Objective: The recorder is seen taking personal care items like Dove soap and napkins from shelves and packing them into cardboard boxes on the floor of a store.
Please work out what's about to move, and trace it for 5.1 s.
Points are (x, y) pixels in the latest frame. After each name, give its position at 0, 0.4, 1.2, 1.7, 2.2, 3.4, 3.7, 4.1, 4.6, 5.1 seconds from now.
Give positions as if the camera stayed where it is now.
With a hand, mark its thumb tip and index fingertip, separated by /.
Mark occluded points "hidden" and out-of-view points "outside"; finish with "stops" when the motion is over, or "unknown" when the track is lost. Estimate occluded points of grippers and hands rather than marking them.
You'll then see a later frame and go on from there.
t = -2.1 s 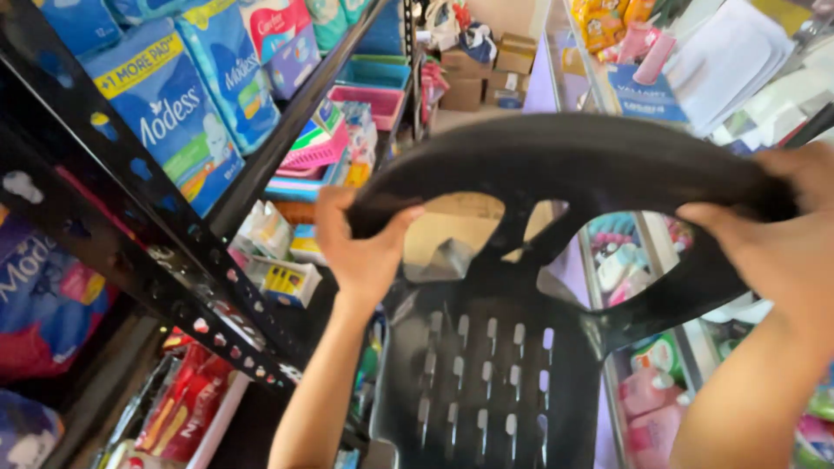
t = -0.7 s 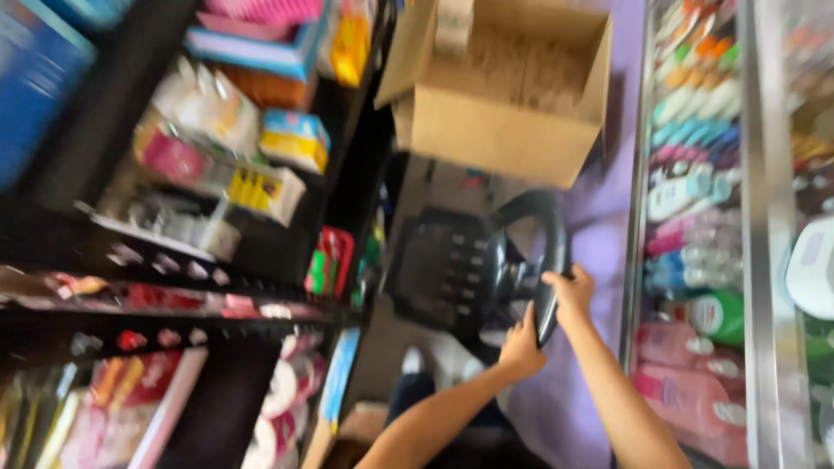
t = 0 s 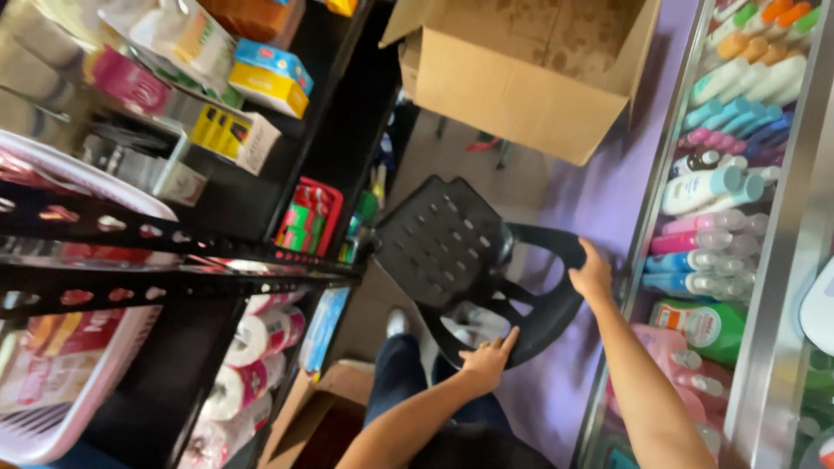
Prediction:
black plastic chair: (474, 268) (494, 256) (276, 79) hidden hidden hidden hidden hidden hidden hidden
left hand: (496, 366)/(515, 325) (484, 346)/(507, 327) outside outside outside outside outside outside outside outside
right hand: (571, 267)/(585, 236) (591, 285)/(607, 271) outside outside outside unknown

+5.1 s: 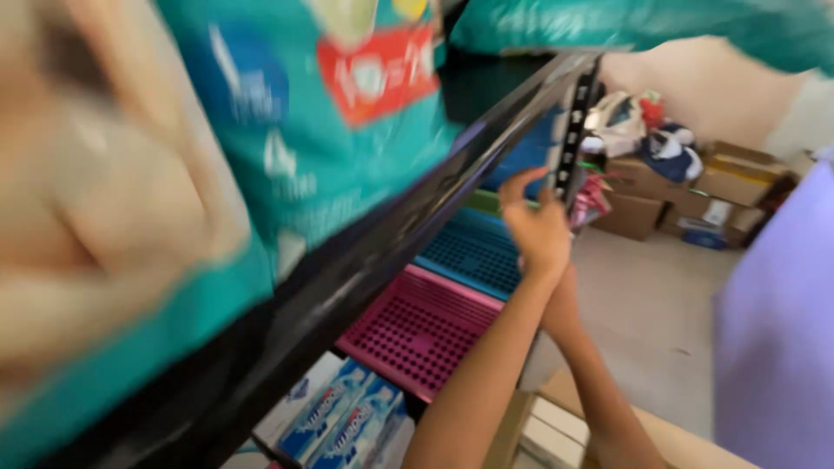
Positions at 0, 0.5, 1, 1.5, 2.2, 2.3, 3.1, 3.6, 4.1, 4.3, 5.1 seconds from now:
white and green Dove soap box: hidden (406, 240) (406, 240) (406, 240) (406, 240) (406, 240) (406, 240) (385, 241) (377, 253) (375, 257) (368, 276)
left hand: (545, 197)/(541, 179) (475, 217)/(466, 191) (341, 225)/(338, 183) (333, 211)/(328, 189) (396, 221)/(395, 218) (397, 224)/(397, 222) (399, 230)/(400, 222) (398, 224)/(389, 206) (405, 225)/(399, 209) (405, 231)/(391, 202) (386, 211)/(376, 193)
right hand: (523, 271)/(528, 254) (485, 262)/(484, 237) (422, 242)/(416, 219) (408, 217)/(400, 204) (426, 217)/(411, 213) (425, 219)/(410, 216) (399, 222)/(417, 187) (394, 222)/(414, 182) (396, 209)/(409, 186) (394, 207)/(418, 183) (409, 215)/(404, 207)

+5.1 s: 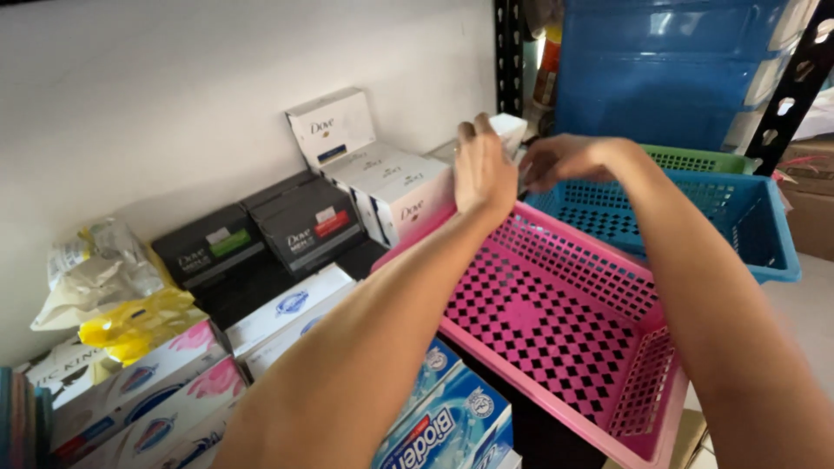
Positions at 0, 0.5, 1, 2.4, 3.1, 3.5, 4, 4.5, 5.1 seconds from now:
white and green Dove soap box: (500, 133) (503, 118) (501, 116) outside outside outside outside outside outside
left hand: (499, 153)/(487, 122) (494, 144)/(478, 102) (494, 141)/(476, 95) outside outside outside outside outside outside
right hand: (532, 171)/(522, 164) (506, 187)/(501, 181) (498, 188)/(486, 158) outside outside outside outside outside outside

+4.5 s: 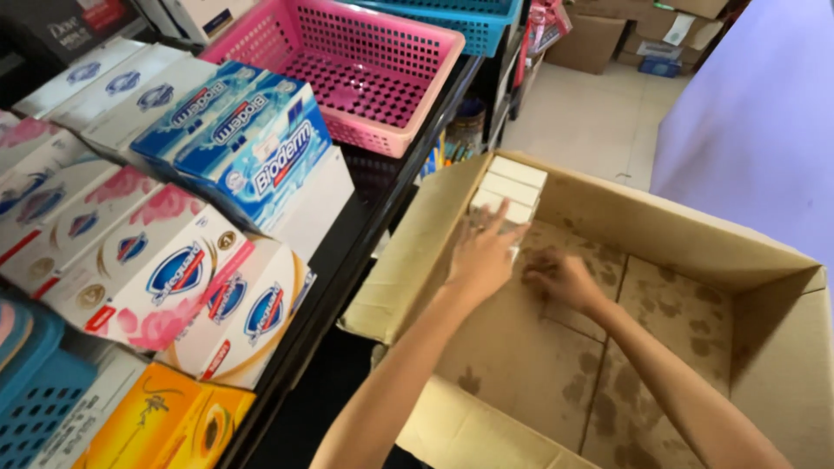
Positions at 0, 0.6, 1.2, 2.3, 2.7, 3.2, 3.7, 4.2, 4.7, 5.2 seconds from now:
large open cardboard box: (599, 332) (599, 320) (612, 327) (618, 268) (606, 254) (607, 245) (610, 258) stops
white and green Dove soap box: (521, 223) (539, 174) stops
left hand: (503, 257)/(521, 227) (435, 289)/(437, 251) (473, 380)/(432, 368) (500, 320)/(485, 327) (505, 314)/(488, 325) (508, 303)/(480, 307) (594, 225)/(583, 181) (557, 192)/(562, 159) (542, 212)/(546, 196) (541, 214)/(544, 198)
right hand: (536, 271)/(532, 261) (613, 218)/(615, 195) (811, 338)/outside (809, 267)/(826, 226) (790, 242)/(804, 202) (782, 234)/(795, 199) (787, 205)/(792, 189) (581, 143)/(578, 118) (571, 177)/(567, 167) (568, 211)/(566, 203)

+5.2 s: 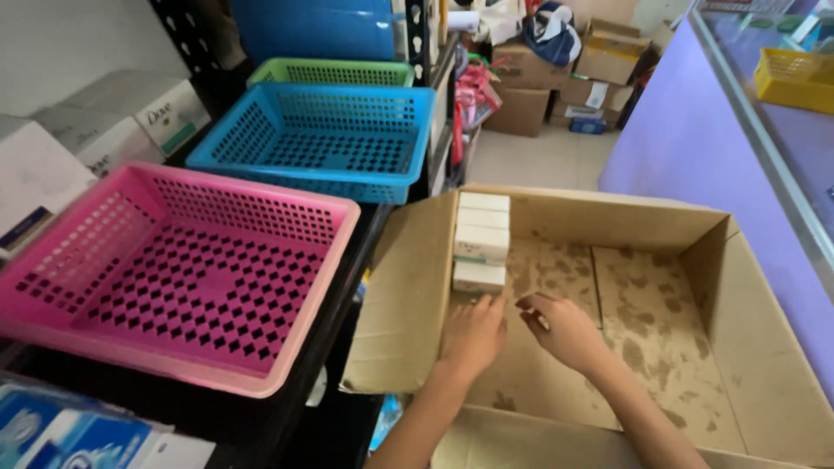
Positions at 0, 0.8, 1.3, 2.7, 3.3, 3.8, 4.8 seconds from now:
large open cardboard box: (580, 332) (580, 332) (580, 332) (580, 332) (609, 322) (623, 318) (624, 326)
left hand: (500, 323)/(499, 303) (470, 294)/(469, 279) (464, 299)/(463, 283) (484, 375)/(479, 353) (417, 377)/(425, 341) (439, 371)/(448, 339) (421, 388)/(428, 345)
right hand: (527, 318)/(523, 308) (493, 231)/(493, 228) (465, 217)/(467, 205) (507, 326)/(489, 297) (460, 317)/(446, 311) (452, 313)/(470, 317) (451, 343)/(425, 318)

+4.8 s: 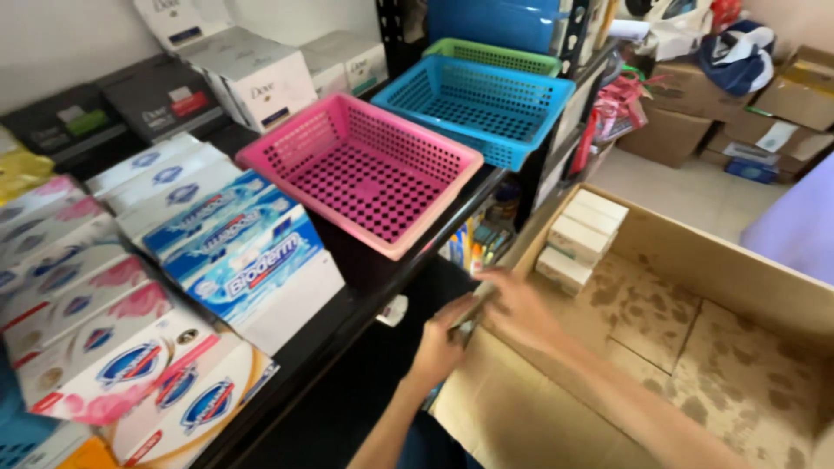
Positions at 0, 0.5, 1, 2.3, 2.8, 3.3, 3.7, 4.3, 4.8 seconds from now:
large open cardboard box: (658, 339) (661, 346) (663, 360) stops
white and green Dove soap box: (358, 59) (358, 59) (358, 59) (358, 59) (334, 17) outside outside outside outside
left hand: (457, 331)/(473, 298) (595, 425)/(577, 394) (575, 332)/(570, 323) (323, 59)/(318, 41) (328, 53)/(322, 31) outside outside outside outside
right hand: (494, 306)/(479, 278) (583, 278)/(573, 239) (587, 248)/(574, 222) (382, 41)/(370, 24) (364, 60)/(336, 33) outside (346, 26)/outside (358, 57)/(314, 28) (351, 37)/(325, 30)

